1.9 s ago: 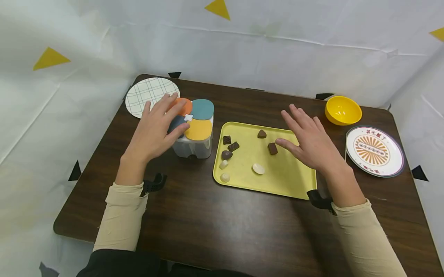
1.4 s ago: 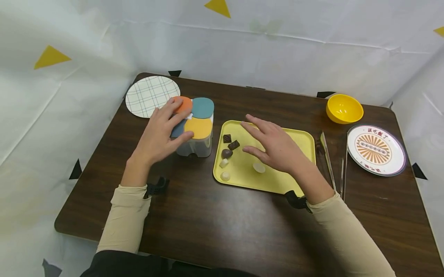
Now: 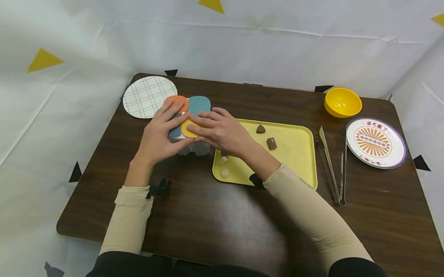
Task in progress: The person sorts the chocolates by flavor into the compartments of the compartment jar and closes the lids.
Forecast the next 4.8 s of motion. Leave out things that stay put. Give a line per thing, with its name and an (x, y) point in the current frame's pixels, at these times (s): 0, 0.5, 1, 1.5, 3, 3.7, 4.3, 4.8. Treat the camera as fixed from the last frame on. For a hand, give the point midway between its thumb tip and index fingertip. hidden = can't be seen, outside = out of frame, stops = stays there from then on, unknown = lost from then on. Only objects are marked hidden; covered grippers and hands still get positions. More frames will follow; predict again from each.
left hand: (194, 127) (194, 128) (194, 127) (195, 127) (193, 117) stops
right hand: (196, 134) (196, 134) (196, 134) (195, 130) (196, 115) (199, 113) (267, 129) (335, 145)

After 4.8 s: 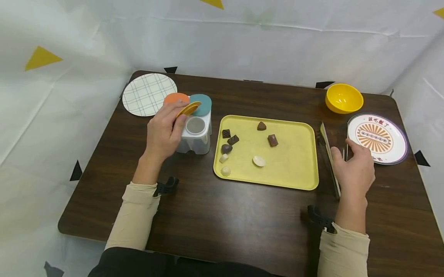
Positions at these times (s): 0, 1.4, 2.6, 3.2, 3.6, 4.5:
metal tongs: (335, 160) (338, 154) (301, 154) stops
right hand: (337, 142) (337, 146) (293, 147) stops

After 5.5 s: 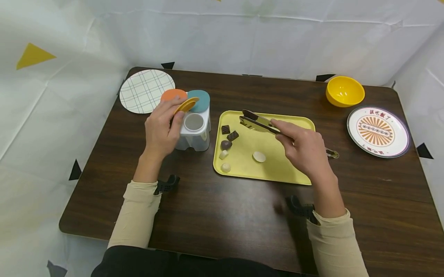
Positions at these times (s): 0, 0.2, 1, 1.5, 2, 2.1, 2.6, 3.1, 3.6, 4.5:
metal tongs: (282, 132) (276, 128) (231, 122) (229, 122) (229, 121) (230, 121) (245, 121) (279, 121) (284, 130) (286, 132)
rectangular milk chocolate: (249, 119) (239, 116) (193, 117) (192, 116) hidden hidden hidden hidden hidden hidden
right hand: (274, 130) (267, 126) (224, 123) (222, 121) (222, 122) (223, 123) (239, 121) (270, 119) (277, 126) (278, 126)

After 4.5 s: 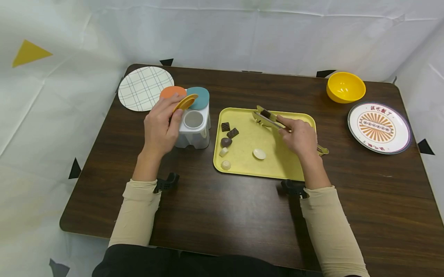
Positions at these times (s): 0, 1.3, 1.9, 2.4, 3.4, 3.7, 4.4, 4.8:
metal tongs: (286, 129) (275, 115) (244, 118) (230, 122) (229, 123) (229, 124) (255, 129) (291, 134)
triangular milk chocolate: (264, 115) (244, 99) (210, 108) (196, 114) hidden hidden hidden hidden
right hand: (279, 124) (268, 112) (238, 119) (225, 122) (222, 123) (225, 123) (251, 128) (284, 126)

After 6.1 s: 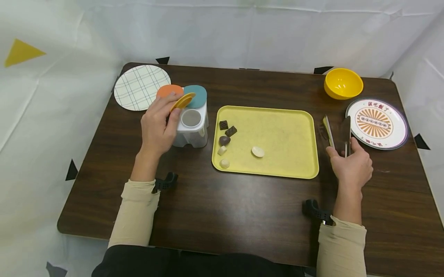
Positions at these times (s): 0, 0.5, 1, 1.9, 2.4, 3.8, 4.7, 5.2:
right hand: (338, 141) (338, 141) (338, 141) (271, 128) (218, 121) (195, 126) stops

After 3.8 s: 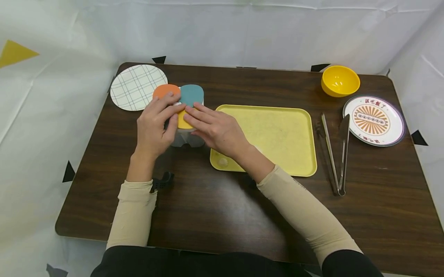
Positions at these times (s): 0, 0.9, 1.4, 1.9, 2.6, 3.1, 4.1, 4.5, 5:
left hand: (184, 110) (184, 111) (184, 113) (182, 123) (186, 124) (184, 123) (189, 121) stops
right hand: (192, 125) (192, 126) (194, 124) (196, 121) (196, 118) (191, 125) (194, 121) stops

